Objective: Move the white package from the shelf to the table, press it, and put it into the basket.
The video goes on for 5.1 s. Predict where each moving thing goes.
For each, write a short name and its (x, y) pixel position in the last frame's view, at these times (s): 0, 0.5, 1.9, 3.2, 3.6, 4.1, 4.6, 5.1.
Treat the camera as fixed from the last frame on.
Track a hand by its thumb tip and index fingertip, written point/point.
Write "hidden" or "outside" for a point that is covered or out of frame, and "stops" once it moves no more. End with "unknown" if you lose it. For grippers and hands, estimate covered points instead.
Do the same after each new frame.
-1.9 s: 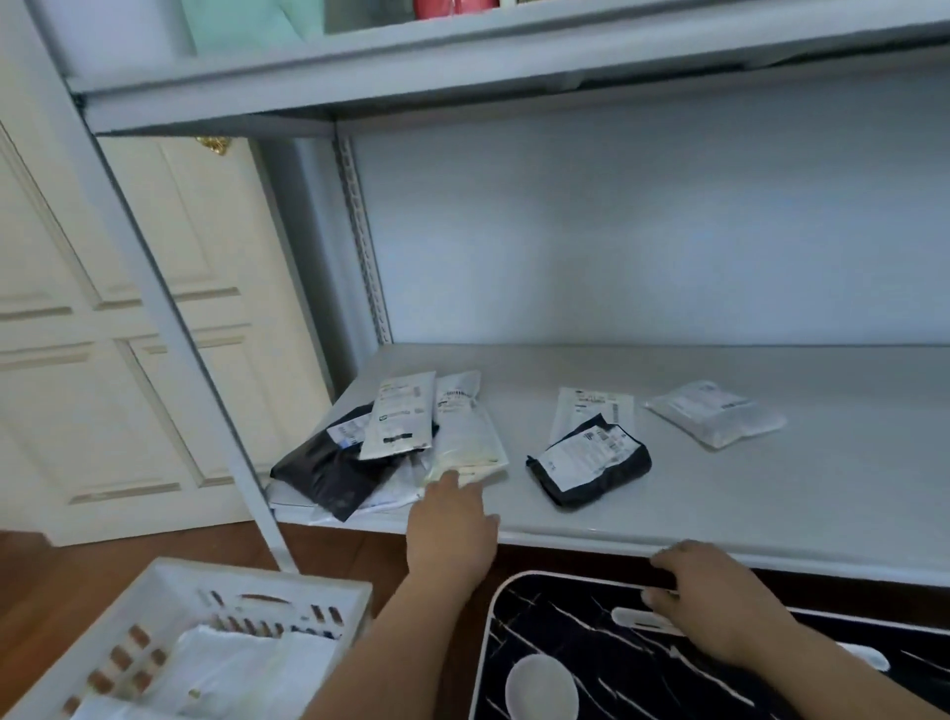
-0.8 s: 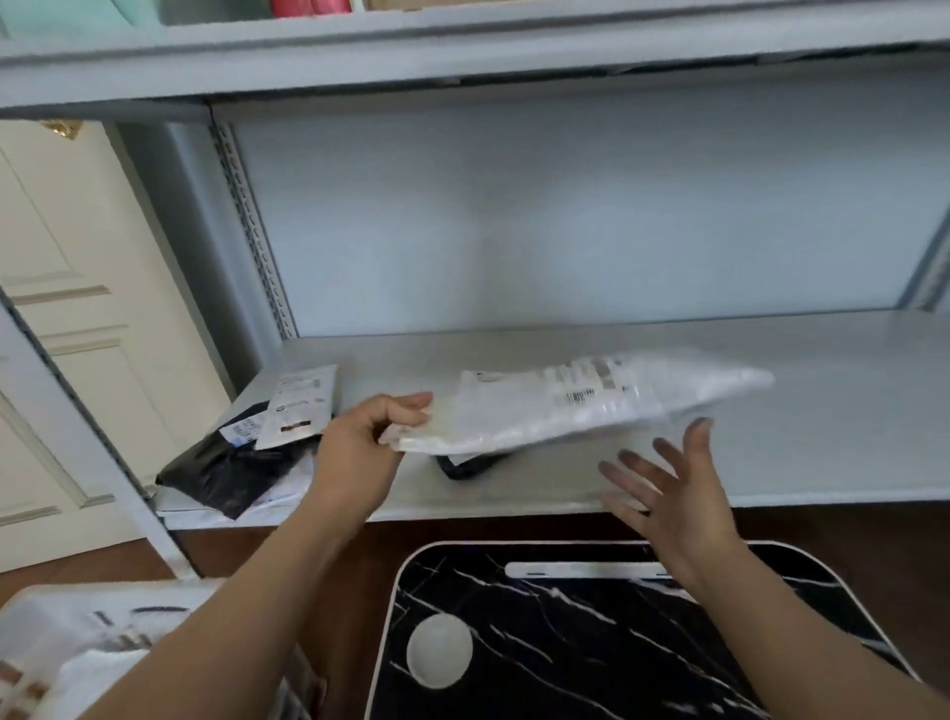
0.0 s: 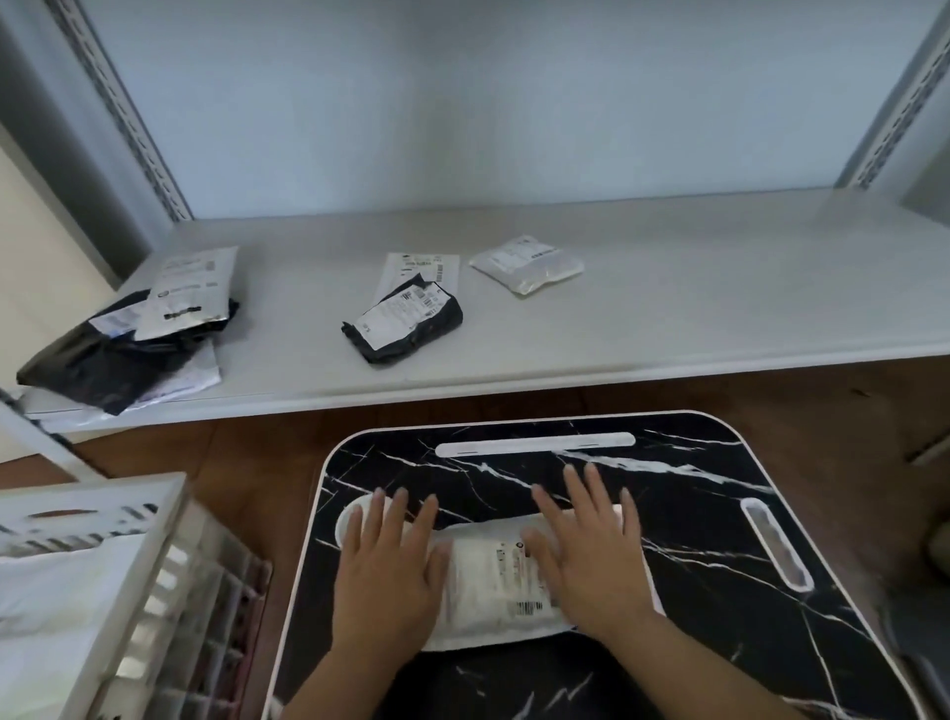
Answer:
long white padded package: (502, 582) (508, 600) (508, 604) (525, 608) (507, 601) (494, 584) (238, 488) (83, 597)
left hand: (434, 546)/(423, 520) (491, 600)/(485, 557) (495, 596)/(479, 557) (432, 602)/(391, 589) (443, 598)/(390, 540) (341, 588)/(333, 592) outside outside
right hand: (529, 518)/(536, 493) (509, 587)/(507, 549) (540, 598)/(539, 545) (461, 626)/(482, 580) (563, 586)/(598, 516) (568, 584)/(576, 561) (272, 492)/(287, 486) (21, 609)/(56, 566)

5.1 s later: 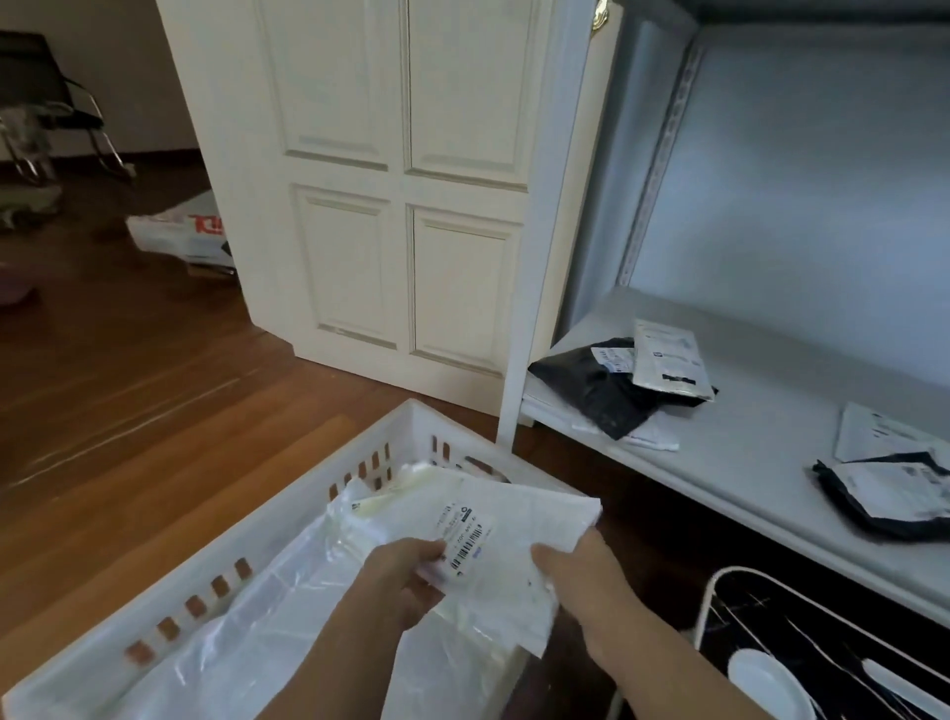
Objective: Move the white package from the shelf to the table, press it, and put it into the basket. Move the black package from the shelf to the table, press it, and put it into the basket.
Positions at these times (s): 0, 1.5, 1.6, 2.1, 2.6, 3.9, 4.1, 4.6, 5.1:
long white padded package: (472, 542) (437, 528) (438, 524) (426, 519) stops
black package with white label: (891, 494) (891, 494) (891, 494) (891, 494) (933, 521) outside outside outside outside
left hand: (448, 555)/(451, 555) (499, 588)/(487, 538) (511, 539)/(491, 511) (842, 537)/(806, 508) outside outside outside outside outside
right hand: (529, 556)/(539, 533) (520, 566)/(520, 523) (564, 561)/(571, 521) outside/(949, 653) outside outside outside outside outside

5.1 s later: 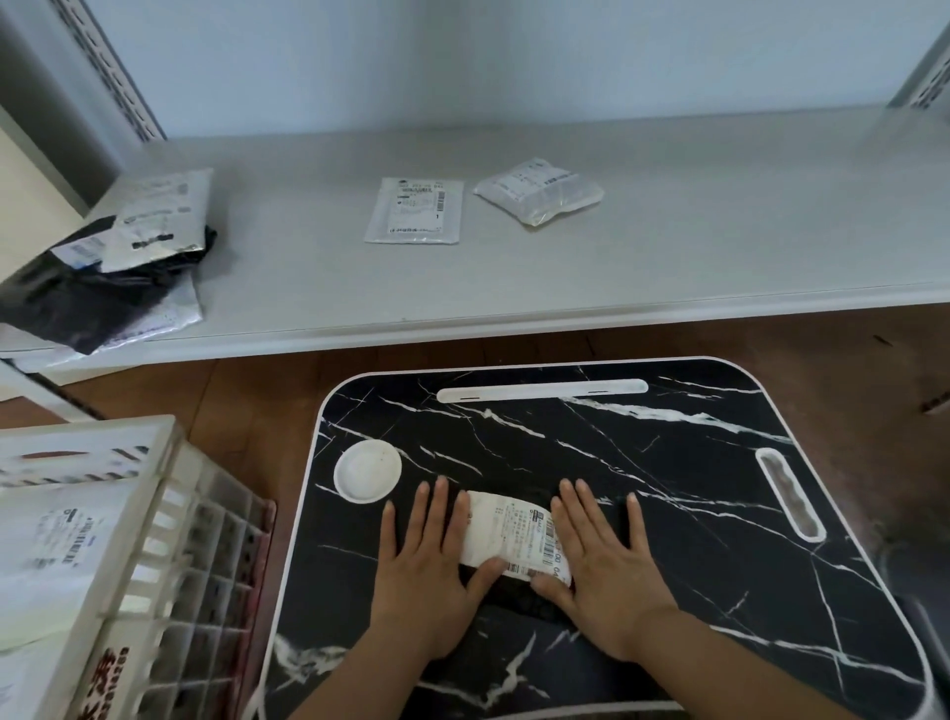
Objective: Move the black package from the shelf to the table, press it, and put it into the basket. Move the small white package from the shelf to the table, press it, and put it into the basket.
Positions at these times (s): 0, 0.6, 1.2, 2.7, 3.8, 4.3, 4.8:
black package with white label: (514, 543) (512, 579) (139, 450) (56, 652) stops
small puffy white package: (537, 192) (537, 192) (537, 192) (537, 192) (537, 192) (526, 200) (504, 393)
left hand: (498, 550)/(457, 499) (477, 601)/(437, 556) (92, 468)/(105, 440) (35, 573)/(39, 539) (462, 267)/(448, 270) (468, 265)/(451, 270) (460, 346)/(438, 326)
right hand: (531, 566)/(565, 522) (506, 579)/(540, 531) (131, 434)/(157, 434) (110, 561)/(130, 490) (524, 220)/(541, 170) (519, 232)/(528, 192) (532, 455)/(522, 389)

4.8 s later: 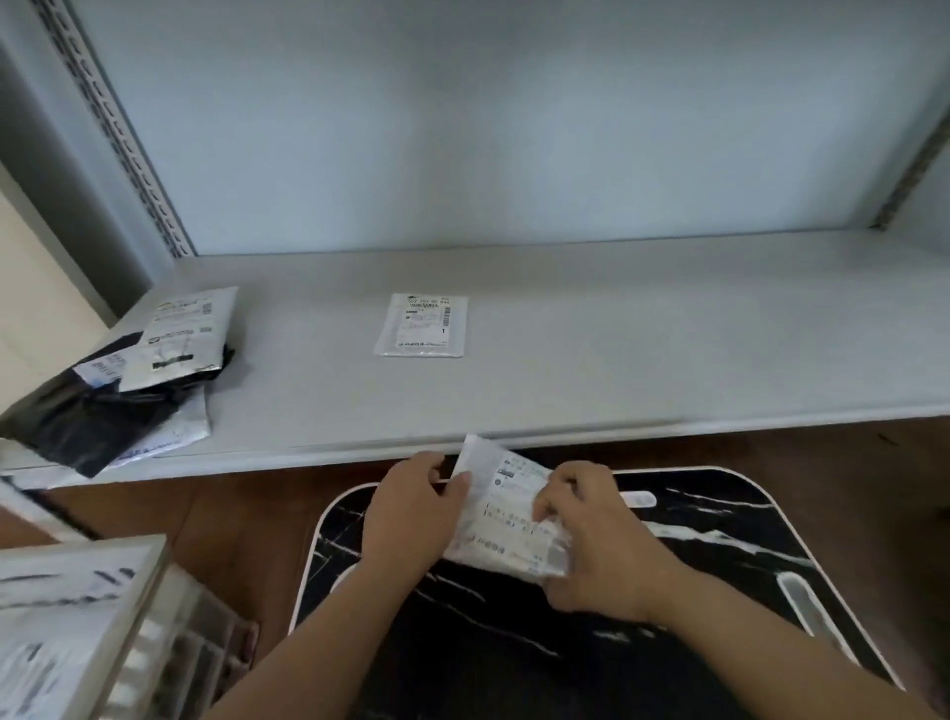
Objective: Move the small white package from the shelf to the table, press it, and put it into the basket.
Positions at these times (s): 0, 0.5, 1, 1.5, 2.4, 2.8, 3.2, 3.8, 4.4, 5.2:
small puffy white package: (509, 512) (496, 682) (492, 679) (492, 682) (495, 684) (484, 690) (489, 692) (522, 711) (494, 707) (495, 706)
left hand: (466, 467)/(443, 444) (462, 638)/(453, 581) (483, 658)/(470, 602) (483, 648)/(469, 603) (473, 673)/(450, 616) (427, 658)/(408, 651) (453, 704)/(450, 679) outside/(477, 690) (498, 705)/(481, 652) (503, 705)/(481, 646)
right hand: (541, 590)/(529, 515) (517, 640)/(520, 582) (497, 660)/(508, 603) (495, 661)/(505, 604) (508, 695)/(530, 618) (539, 644)/(544, 660) (563, 617)/(572, 666) (586, 628)/(601, 648) outside/(503, 645) outside/(499, 650)

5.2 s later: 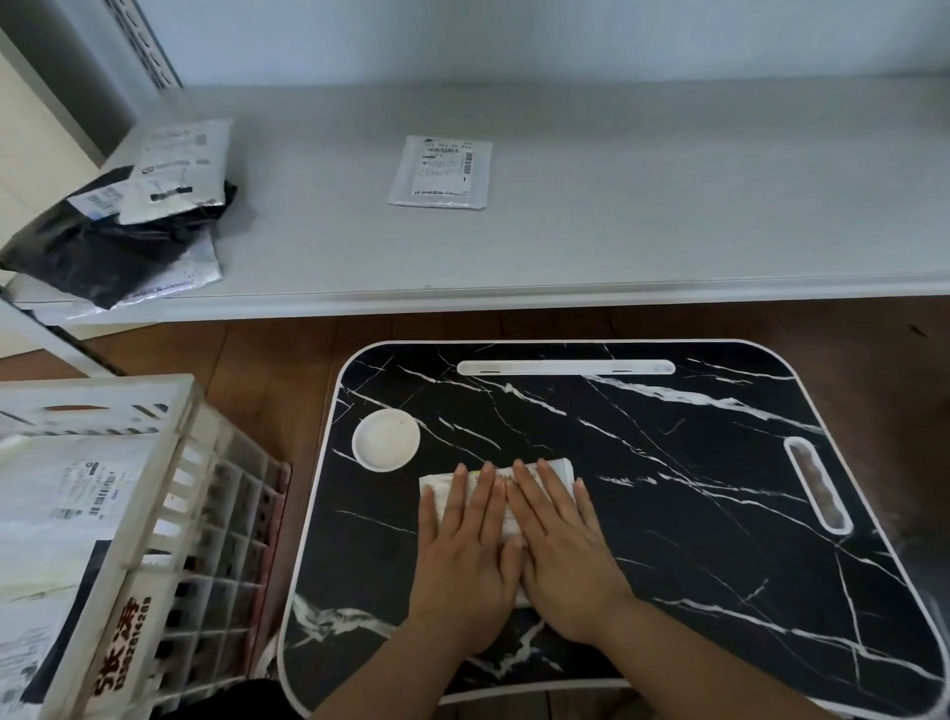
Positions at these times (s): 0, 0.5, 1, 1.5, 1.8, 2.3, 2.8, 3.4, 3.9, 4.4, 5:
small puffy white package: (505, 530) (509, 534) (509, 538) (199, 488) outside outside outside hidden hidden hidden hidden
small flat white package: (442, 172) (442, 172) (442, 172) (442, 172) (442, 172) (442, 172) (442, 172) (442, 172) (442, 172) (448, 178) (534, 258)
left hand: (513, 526)/(494, 483) (544, 546)/(503, 468) (474, 541)/(464, 533) (255, 463)/(246, 404) outside outside outside (112, 437)/(89, 398) (434, 260)/(424, 236) (479, 207)/(457, 185) (524, 286)/(485, 246)
right hand: (515, 544)/(510, 487) (538, 566)/(566, 515) (568, 537)/(561, 530) (376, 452)/(367, 453) outside/(22, 546) outside/(22, 641) (13, 667)/(37, 636) (193, 472)/(227, 435) (537, 274)/(550, 245) (532, 303)/(547, 276) (576, 262)/(570, 242)

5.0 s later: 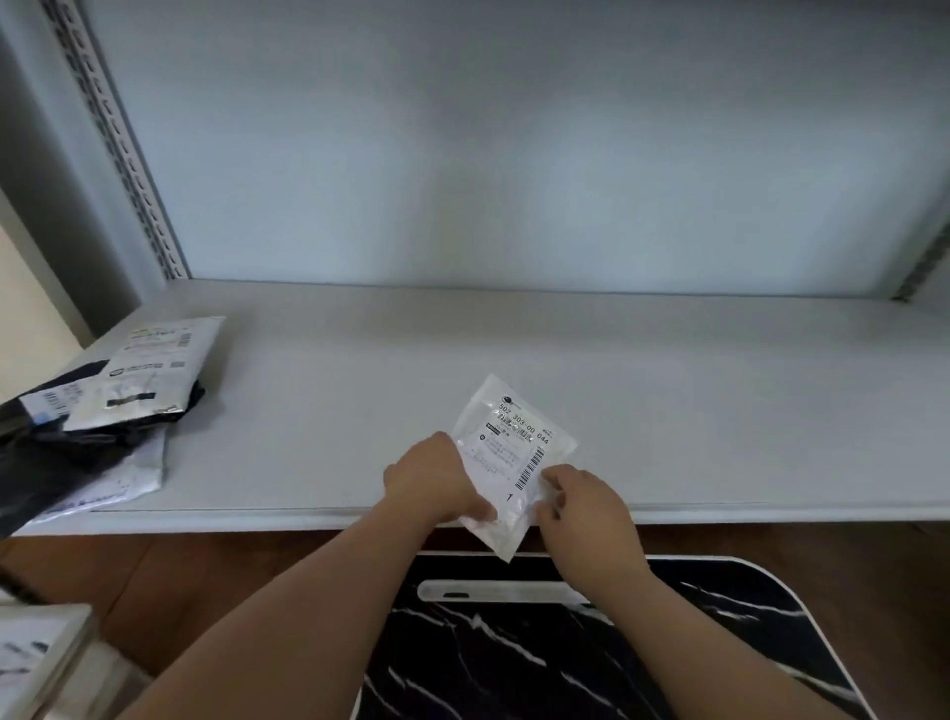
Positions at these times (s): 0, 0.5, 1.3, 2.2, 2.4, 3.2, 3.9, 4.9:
small flat white package: (508, 462) outside outside outside outside outside outside outside
left hand: (494, 506)/(454, 456) outside/(421, 677) outside outside outside outside outside outside
right hand: (549, 487)/(542, 461) outside outside outside outside outside outside outside

